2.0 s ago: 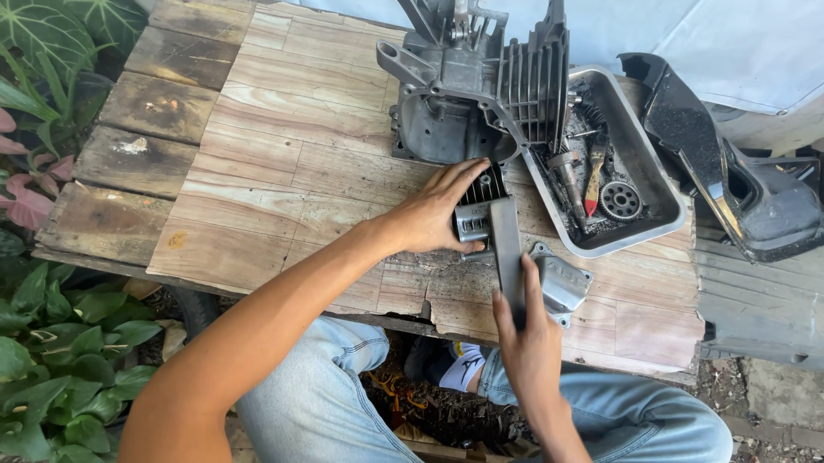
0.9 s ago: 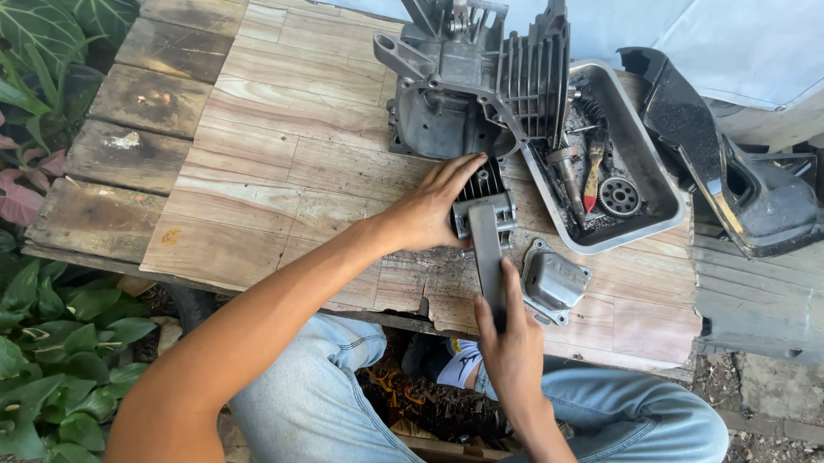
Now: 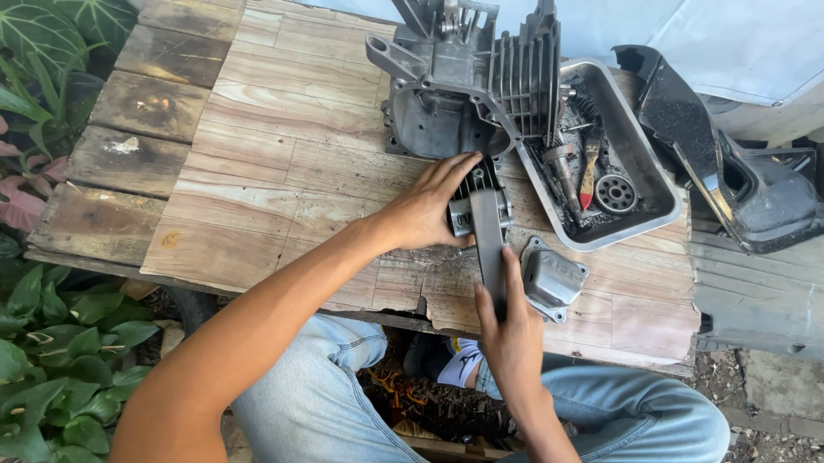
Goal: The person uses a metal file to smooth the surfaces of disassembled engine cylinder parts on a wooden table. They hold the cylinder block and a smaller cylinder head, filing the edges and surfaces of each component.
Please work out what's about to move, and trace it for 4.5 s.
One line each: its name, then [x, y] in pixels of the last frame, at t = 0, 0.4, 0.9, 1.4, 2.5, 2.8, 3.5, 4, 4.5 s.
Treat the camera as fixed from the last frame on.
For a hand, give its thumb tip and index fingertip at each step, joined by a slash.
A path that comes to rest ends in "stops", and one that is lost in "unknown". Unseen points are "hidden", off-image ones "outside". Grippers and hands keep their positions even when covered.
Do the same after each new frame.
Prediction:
gray wire brush: [491, 253] [510, 226] [475, 261] [503, 207] [497, 193] [509, 265] [527, 285] stops
small finned metal cylinder head: [479, 206] [478, 207] [477, 205] [477, 206] [476, 208] [481, 200] [476, 200] [477, 195] [470, 187]
left hand: [472, 256]/[474, 151] [474, 248]/[478, 152] [466, 259]/[472, 150] [471, 248]/[474, 147] [479, 247]/[469, 152] [478, 247]/[477, 144] [480, 217]/[470, 174] [483, 199]/[457, 123] [466, 167]/[461, 127]
right hand: [479, 292]/[512, 248] [488, 257]/[525, 217] [466, 294]/[499, 248] [496, 245]/[523, 198] [493, 231]/[518, 185] [504, 311]/[531, 263] [513, 321]/[518, 297] stops

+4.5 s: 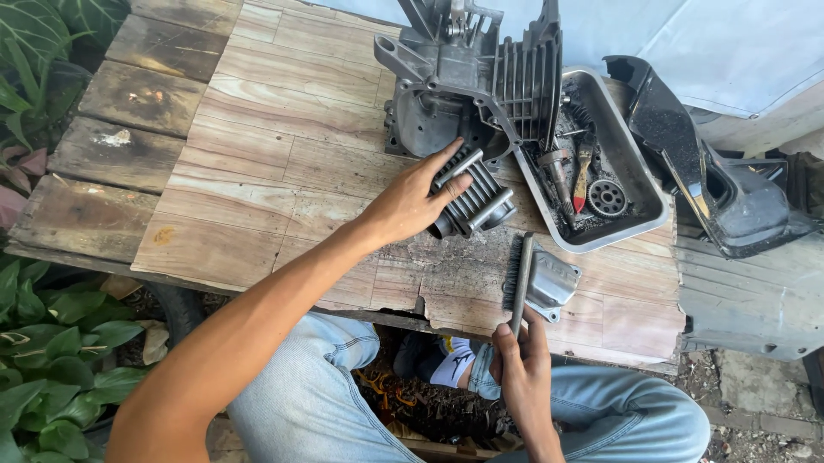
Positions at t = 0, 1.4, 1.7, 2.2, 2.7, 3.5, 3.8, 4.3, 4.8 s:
gray wire brush: [519, 293] [549, 274] [554, 249] [545, 243] [544, 230] [519, 236] [515, 266] [504, 211] [499, 214]
small finned metal cylinder head: [470, 195] [495, 222] [494, 229] [486, 224] [486, 209] [487, 211] [488, 210] [483, 204] [481, 209]
left hand: [468, 176]/[462, 136] [486, 266]/[459, 180] [481, 260]/[479, 174] [472, 255]/[471, 176] [470, 242]/[456, 163] [468, 265]/[467, 173] [467, 261]/[466, 172] [473, 249]/[459, 183] [491, 193]/[458, 170]
right hand: [504, 326]/[508, 304] [540, 301]/[541, 273] [526, 260]/[536, 251] [530, 259]/[536, 241] [520, 262]/[544, 238] [512, 295]/[530, 240] [506, 325]/[531, 277] [496, 254]/[512, 210] [492, 261]/[505, 218]

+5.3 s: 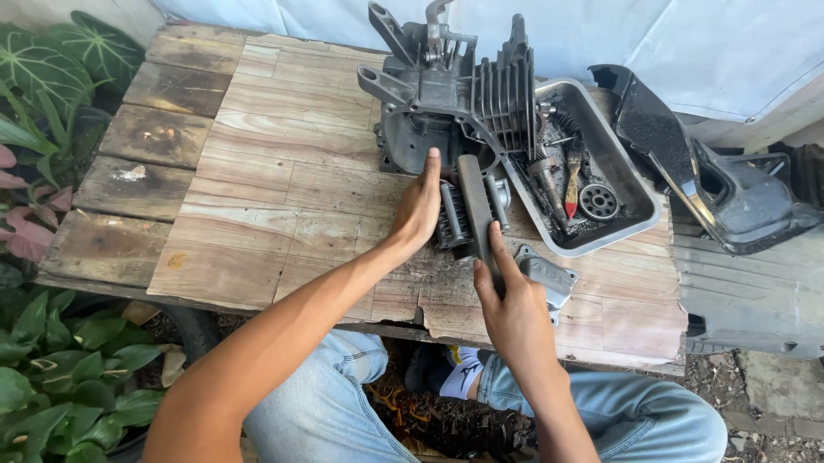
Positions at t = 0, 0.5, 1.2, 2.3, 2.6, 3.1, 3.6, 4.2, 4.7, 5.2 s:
gray wire brush: [480, 221] [478, 227] [475, 232] [490, 246] [487, 246] [484, 243] [491, 278] [482, 224] [501, 246] [493, 305]
small finned metal cylinder head: [469, 215] [466, 220] [462, 221] [466, 240] [463, 238] [461, 236] [463, 232] stops
left hand: [432, 158]/[443, 182] [429, 164]/[433, 199] [434, 168]/[452, 176] [438, 187]/[462, 191] [433, 185]/[458, 184] [424, 180]/[451, 174] [432, 185]/[450, 174] [443, 190]/[450, 192] [442, 185]/[450, 189] [442, 180]/[449, 190]
right hand: [478, 267]/[488, 224] [479, 275]/[492, 235] [468, 275]/[481, 234] [480, 284]/[507, 249] [482, 287]/[504, 249] [476, 283]/[498, 244] [478, 330]/[508, 280] [470, 265]/[491, 220] [489, 297]/[517, 250] [484, 351]/[508, 311]

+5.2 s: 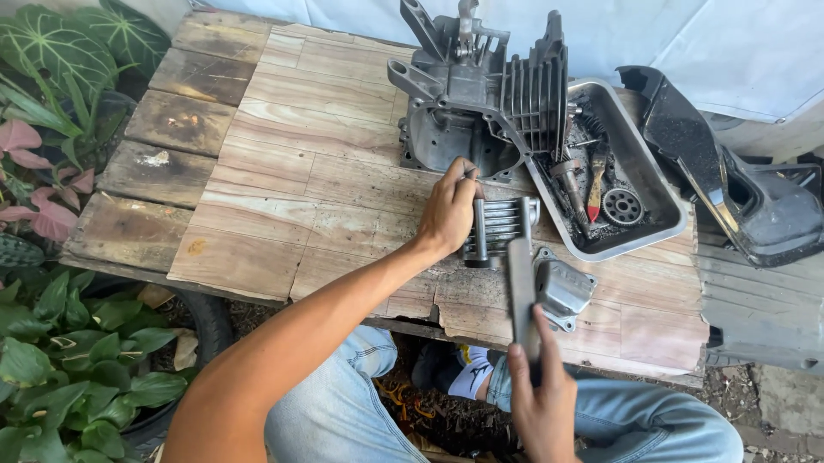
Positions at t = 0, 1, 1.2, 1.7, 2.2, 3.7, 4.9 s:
gray wire brush: [524, 302] [509, 262] [524, 318] [512, 267] [531, 217] [510, 234] [528, 259]
right hand: [515, 348]/[540, 309] [492, 312]/[519, 277] [513, 367]/[535, 338] [496, 316]/[522, 282] [516, 274]/[542, 239] [510, 279]/[522, 244] [512, 305]/[532, 270]

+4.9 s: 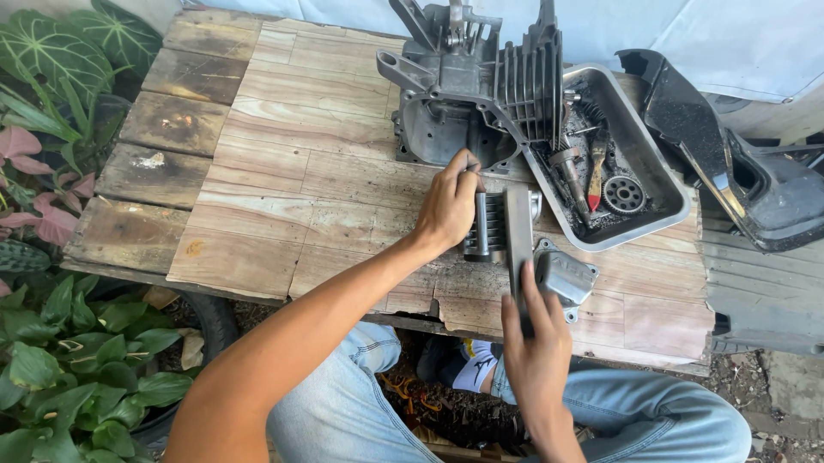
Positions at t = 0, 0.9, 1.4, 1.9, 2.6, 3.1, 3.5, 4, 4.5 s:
gray wire brush: [521, 253] [525, 298] [522, 238] [536, 232] [548, 245] [544, 284] [542, 251] [537, 265] [538, 256]
small finned metal cylinder head: [498, 225] [497, 221] [496, 223] [500, 227] [500, 230] [480, 221] [492, 234] [488, 225] [492, 231]
right hand: [505, 300]/[526, 264] [511, 351]/[533, 308] [511, 287]/[529, 247] [521, 283]/[544, 241] [531, 297]/[552, 255] [537, 338]/[554, 294] [527, 301]/[544, 262] [521, 313]/[541, 274] [517, 319]/[561, 268]

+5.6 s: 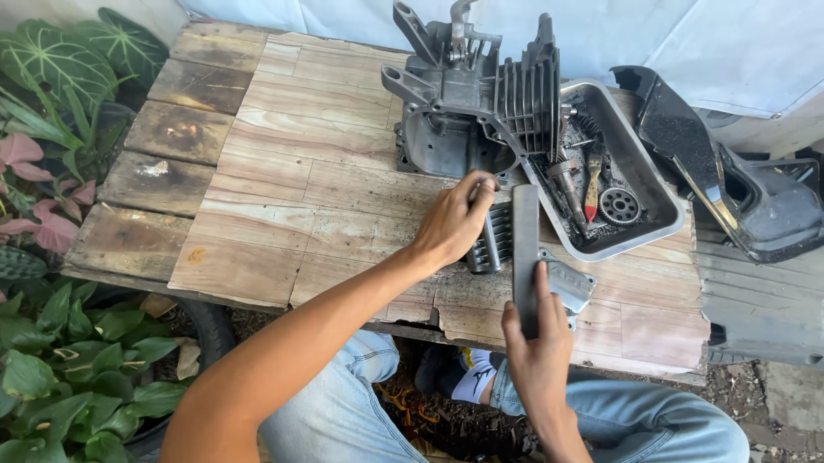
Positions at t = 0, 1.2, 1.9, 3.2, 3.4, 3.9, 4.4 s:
gray wire brush: [525, 255] [530, 238] [545, 270] [541, 257] [533, 243] [534, 248] [537, 272]
left hand: [491, 186]/[495, 195] [485, 243]/[476, 184] [479, 273]/[490, 227] [503, 285]/[496, 176] [498, 281]/[495, 189] [494, 274]/[496, 202] [492, 275]/[496, 201]
right hand: [510, 308]/[545, 262] [519, 289]/[544, 251] [534, 329]/[562, 284] [527, 309]/[559, 266] [524, 295]/[548, 251] [523, 299]/[552, 258] [522, 324]/[553, 282]

